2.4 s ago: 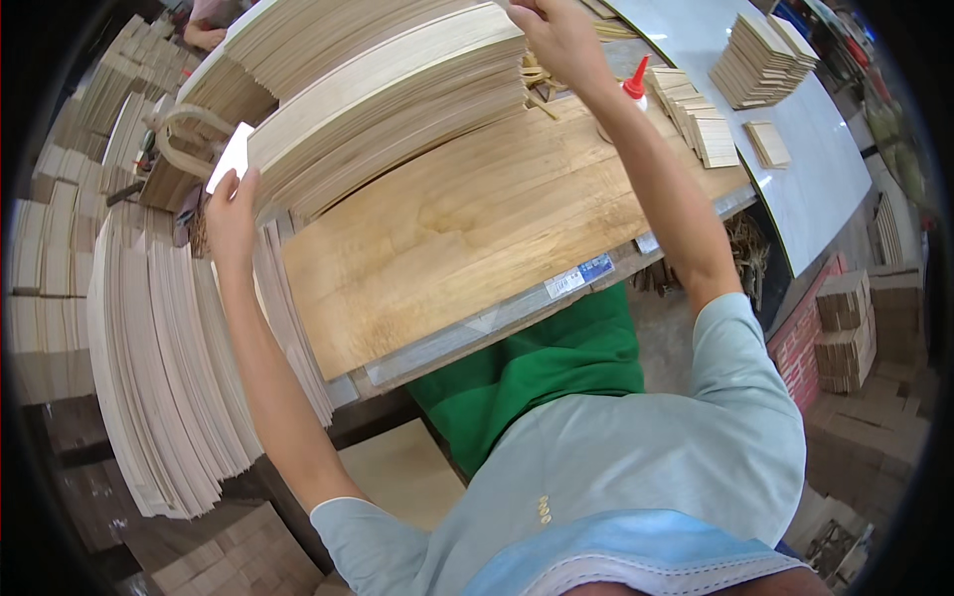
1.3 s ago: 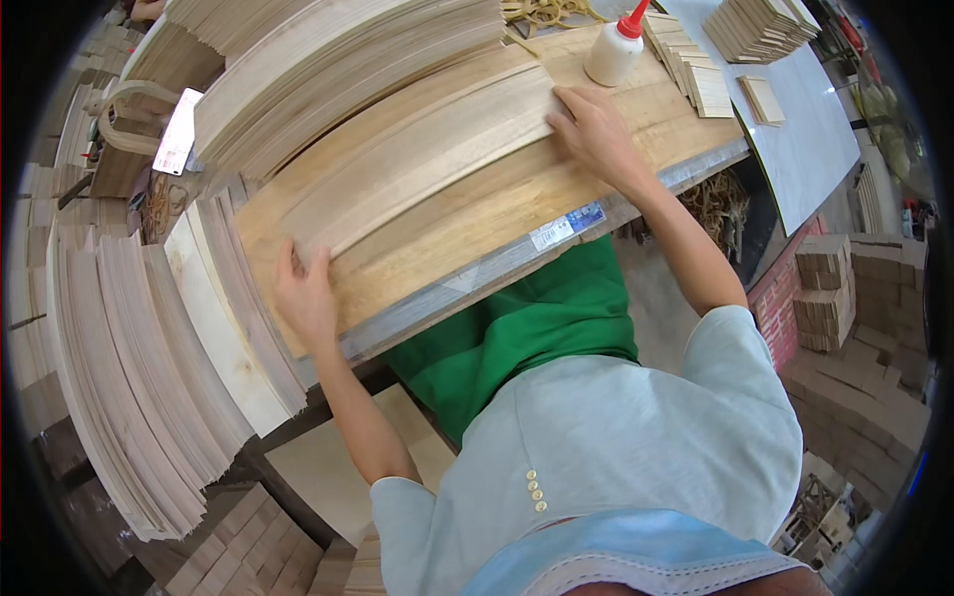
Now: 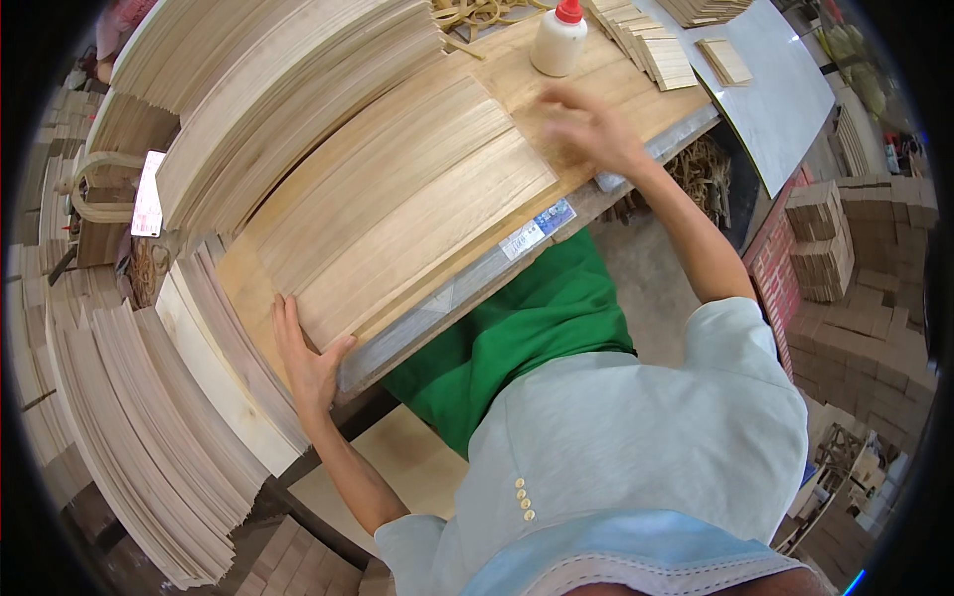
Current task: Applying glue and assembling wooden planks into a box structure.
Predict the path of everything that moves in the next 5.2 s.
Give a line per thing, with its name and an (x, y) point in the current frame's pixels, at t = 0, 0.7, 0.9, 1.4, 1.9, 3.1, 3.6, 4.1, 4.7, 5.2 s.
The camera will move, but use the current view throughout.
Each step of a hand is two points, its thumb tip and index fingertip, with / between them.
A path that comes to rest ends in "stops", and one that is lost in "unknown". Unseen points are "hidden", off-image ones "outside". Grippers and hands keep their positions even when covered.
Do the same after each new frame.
white glue bottle with red nozzle: (559, 42) (563, 37) (446, 194) (339, 255) (238, 236) (230, 213) (285, 149) (416, 59) (516, 21) (271, 242)
left hand: (350, 341)/(287, 296) (342, 336)/(281, 304) (410, 289)/(374, 249) (420, 227)/(381, 190) (401, 309)/(348, 243) (403, 306)/(348, 243) (400, 306)/(348, 244) (393, 310)/(345, 246) (382, 315)/(321, 250) (341, 326)/(273, 275)
right hand: (544, 159)/(531, 95) (549, 70)/(555, 36) (513, 191)/(484, 118) (436, 185)/(414, 160) (314, 160)/(307, 128) (261, 189)/(258, 146) (331, 115)/(331, 73) (472, 47)/(462, 1) (529, 8)/outside (315, 192)/(312, 157)

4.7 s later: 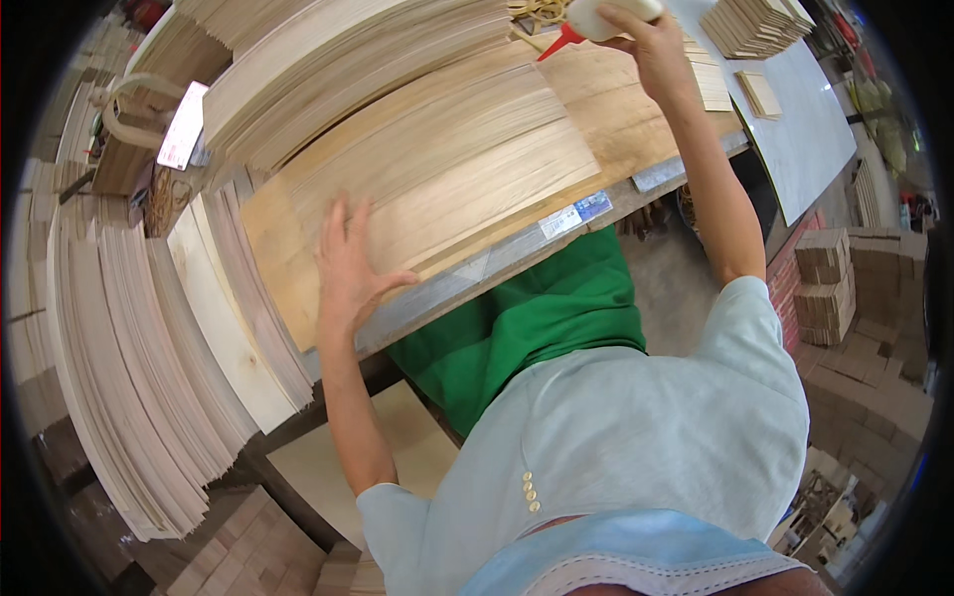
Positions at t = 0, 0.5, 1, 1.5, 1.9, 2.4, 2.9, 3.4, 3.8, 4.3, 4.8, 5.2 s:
white glue bottle with red nozzle: (604, 15) (376, 126) (330, 169) (367, 151) (491, 96) (617, 67) (648, 62) (609, 54) (597, 54) (620, 69) (642, 87) (659, 109)
left hand: (409, 275)/(361, 198) (364, 281)/(302, 219) unknown
right hand: (604, 10)/outside (376, 132)/(375, 102) (323, 189)/(331, 141) (359, 172)/(366, 123) (489, 109)/(491, 66) (616, 77)/(617, 40) (670, 56)/(662, 34) (634, 44)/(623, 39) (618, 42)/(610, 38) (635, 61)/(629, 55) (653, 83)/(649, 73) (667, 108)/(663, 95)

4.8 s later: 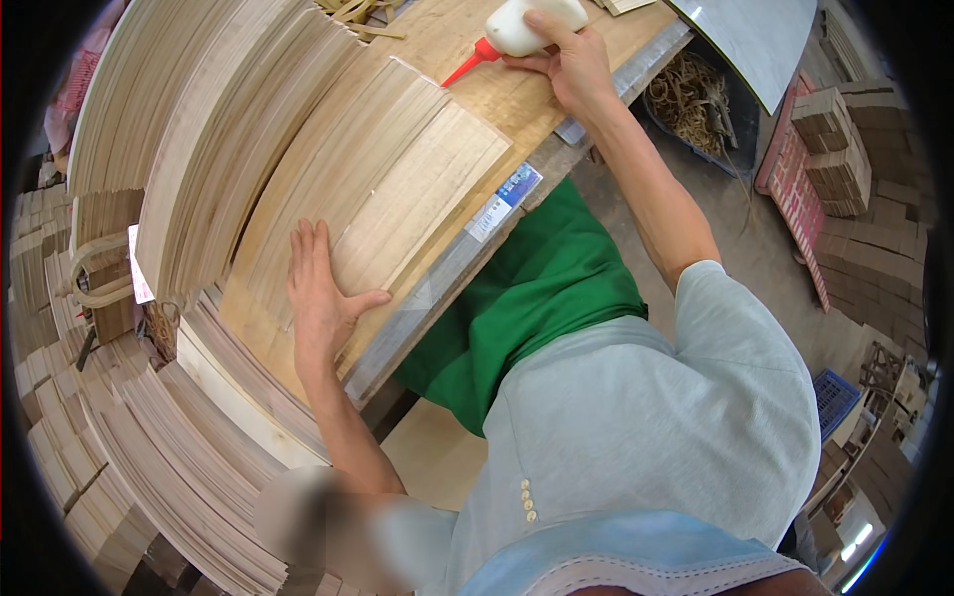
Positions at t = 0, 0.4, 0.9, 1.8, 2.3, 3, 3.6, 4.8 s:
white glue bottle with red nozzle: (526, 24) (555, 41) (591, 66) (223, 341) (241, 381) (232, 342) (214, 320) outside
left hand: (387, 299)/(317, 223) (387, 298)/(317, 222) (384, 296)/(317, 221) (414, 261)/(342, 205) unknown
right hand: (534, 15)/(529, 4) (561, 37)/(555, 21) (604, 63)/(593, 48) (241, 288)/(212, 285) (270, 363)/(227, 358) (235, 327)/(208, 298) (209, 297)/(184, 266) outside

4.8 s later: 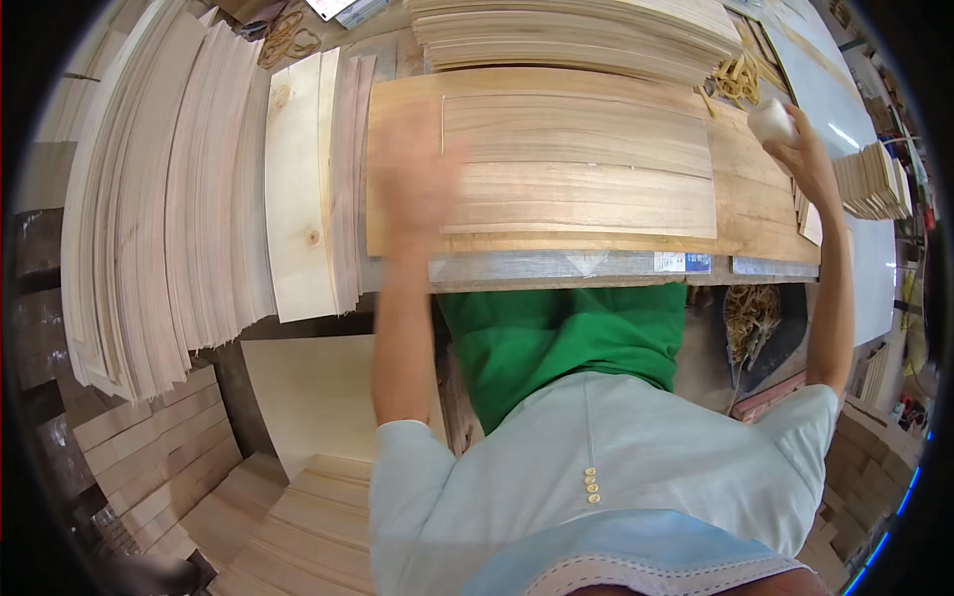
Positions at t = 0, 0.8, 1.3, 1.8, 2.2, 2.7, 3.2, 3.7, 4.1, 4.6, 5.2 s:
white glue bottle with red nozzle: (771, 124) (772, 150) stops
thin pale plywood panel: (300, 186) (290, 162) (483, 149) (632, 149) (623, 151) (583, 145) (590, 145) (613, 148) (601, 147) stops
small square wooden piece: (809, 221) (809, 221) (809, 221) (809, 221) (809, 221) (809, 221) (809, 221) (808, 214) (798, 207) (748, 202) (737, 204)
left hand: (468, 152)/(435, 106) (293, 181)/(239, 162) (380, 225)/(375, 192) (584, 146)/(603, 127) (577, 143)/(596, 125) (454, 143)/(462, 122) (461, 144)/(469, 119) (560, 141)/(576, 122) (551, 142)/(565, 124) (561, 146)/(574, 127) (563, 147)/(575, 130)
right hand: (772, 141)/(776, 109) (718, 163)/(714, 137) (729, 185)/(731, 147) (721, 162)/(717, 150) (718, 163)/(715, 148) (727, 165)/(722, 151) (728, 169)/(723, 156) (811, 205)/(829, 206) (794, 212)/(821, 214) (765, 214)/(771, 199) (742, 209)/(756, 187)

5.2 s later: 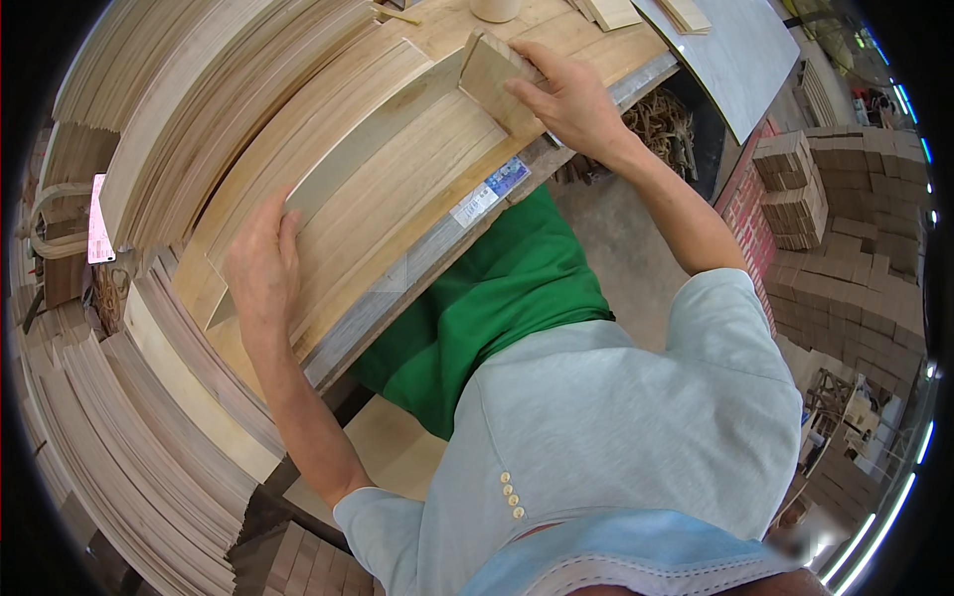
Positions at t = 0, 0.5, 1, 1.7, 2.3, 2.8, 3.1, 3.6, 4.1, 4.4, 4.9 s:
long wooden plank: (317, 127) (317, 127) (317, 127) (317, 127) (317, 127) (317, 127) (317, 127) (317, 127) (338, 121) (338, 121) (235, 83)
thin pale plywood panel: (346, 159) (343, 154) (338, 159) (332, 175) stops
small square wooden piece: (613, 12) (613, 12) (604, 5) (633, 1) (214, 405) (234, 356) (233, 356) (230, 361) (227, 372) stops
left hand: (290, 216)/(288, 190) (288, 213)/(286, 184) (295, 224)/(268, 180) (377, 254)/(331, 216) (253, 402)/(231, 397) (257, 360)/(251, 354) (254, 359)/(247, 352) (251, 372)/(212, 352) (278, 221)/(247, 176) (281, 215)/(250, 167) (132, 186)/(116, 161)
right hand: (509, 84)/(510, 46) (489, 91)/(485, 56) (597, 3)/outside (629, 15)/outside (533, 49)/outside (519, 80)/(505, 50) (518, 82)/(504, 54) (526, 67)/(510, 52) (551, 58)/(534, 51) (554, 57)/(539, 51) (634, 34)/(612, 21)

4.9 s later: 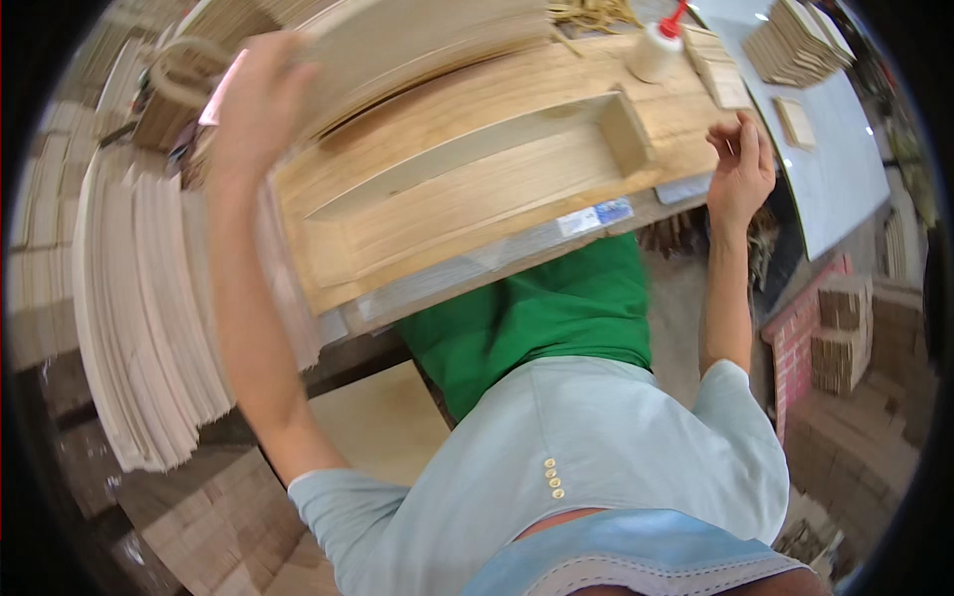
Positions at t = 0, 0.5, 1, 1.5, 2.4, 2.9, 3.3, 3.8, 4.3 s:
long wooden plank: (410, 37) (450, 96) (472, 235) (463, 178) (488, 168) (476, 172) (480, 177) (482, 179) (485, 186)
left hand: (308, 66)/(300, 39) (385, 126)/(379, 85) (433, 314)/(440, 205) (407, 279)/(404, 175) (442, 248)/(450, 149) (358, 270)/(332, 165) (338, 308)/(312, 205) (343, 303)/(309, 206) (296, 251)/(319, 243)
right hand: (747, 130)/(734, 114) (569, 259)/(473, 148) (638, 254)/(582, 148) (657, 179)/(639, 68) (649, 175)/(607, 85) (665, 176)/(621, 83) (666, 183)/(620, 87) (662, 179)/(623, 84) (643, 104)/(629, 118)

